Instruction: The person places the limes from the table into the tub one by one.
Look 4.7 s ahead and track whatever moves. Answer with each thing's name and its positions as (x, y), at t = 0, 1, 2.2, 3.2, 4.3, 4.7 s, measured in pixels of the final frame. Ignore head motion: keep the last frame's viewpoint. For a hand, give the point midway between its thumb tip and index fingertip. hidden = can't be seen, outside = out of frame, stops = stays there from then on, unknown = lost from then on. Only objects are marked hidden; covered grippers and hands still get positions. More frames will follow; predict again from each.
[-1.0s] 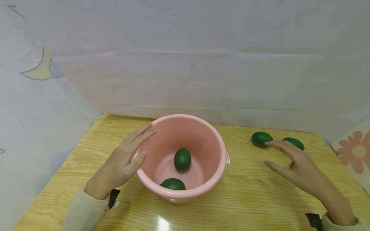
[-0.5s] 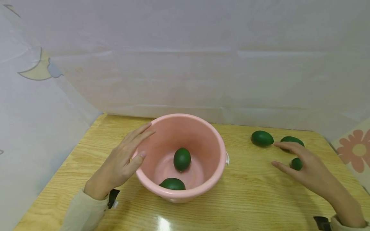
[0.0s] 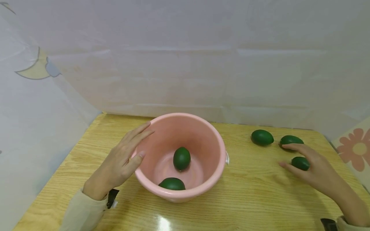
green lime: (301, 163) (301, 163) (305, 165) (304, 167) (290, 161) (283, 162)
right hand: (285, 157) (295, 161) (302, 164) (300, 167) (288, 162) (281, 163)

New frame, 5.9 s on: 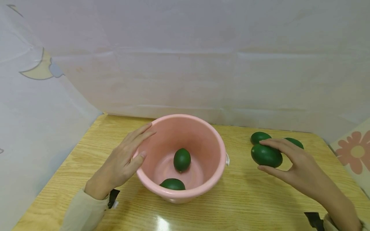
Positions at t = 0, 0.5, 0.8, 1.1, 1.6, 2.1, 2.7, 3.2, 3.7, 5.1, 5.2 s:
green lime: (267, 155) (256, 148) (253, 145) (247, 143) (238, 138) (224, 140) (208, 145) (197, 147) (193, 149) (193, 156) (192, 163)
right hand: (265, 158) (256, 151) (253, 149) (245, 147) (237, 142) (222, 145) (206, 150) (194, 153) (190, 154) (193, 160) (193, 160)

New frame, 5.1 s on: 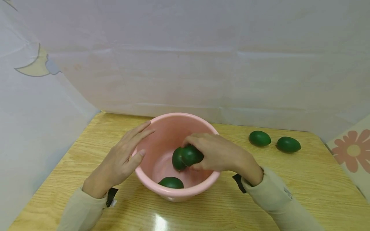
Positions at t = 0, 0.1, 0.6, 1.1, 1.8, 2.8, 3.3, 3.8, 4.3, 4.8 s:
green lime: (192, 155) (191, 162) (194, 173) stops
right hand: (192, 159) (192, 159) (188, 155) (187, 153) (206, 138) (230, 132) (234, 133) (239, 137) (243, 140) (246, 140)

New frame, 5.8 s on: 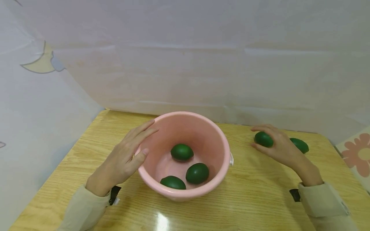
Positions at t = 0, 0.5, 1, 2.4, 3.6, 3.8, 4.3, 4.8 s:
green lime: (264, 139) (264, 139) (264, 139) (263, 142) (261, 143) (259, 142) (255, 140) (254, 140)
right hand: (256, 139) (259, 137) (262, 137) (264, 142) (261, 143) (260, 143) (255, 142) (254, 141)

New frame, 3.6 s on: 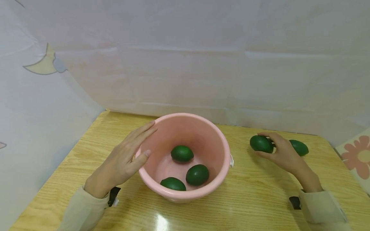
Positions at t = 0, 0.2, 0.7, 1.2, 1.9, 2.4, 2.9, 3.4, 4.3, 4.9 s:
green lime: (261, 144) (260, 144) (255, 142) (254, 142) (251, 142) (248, 136) (236, 135) (224, 137) (195, 144) (179, 150)
right hand: (261, 145) (260, 144) (256, 143) (254, 143) (252, 143) (248, 139) (237, 139) (224, 140) (194, 148) (178, 154)

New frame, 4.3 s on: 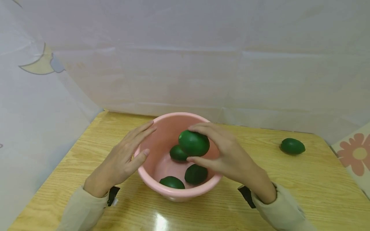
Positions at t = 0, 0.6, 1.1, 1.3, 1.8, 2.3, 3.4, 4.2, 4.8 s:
green lime: (194, 143) (178, 149) (170, 152) (168, 155) (169, 166) (170, 167) (161, 164) stops
right hand: (192, 147) (177, 153) (168, 156) (167, 159) (169, 171) (170, 173) (167, 155) (177, 152) (202, 146)

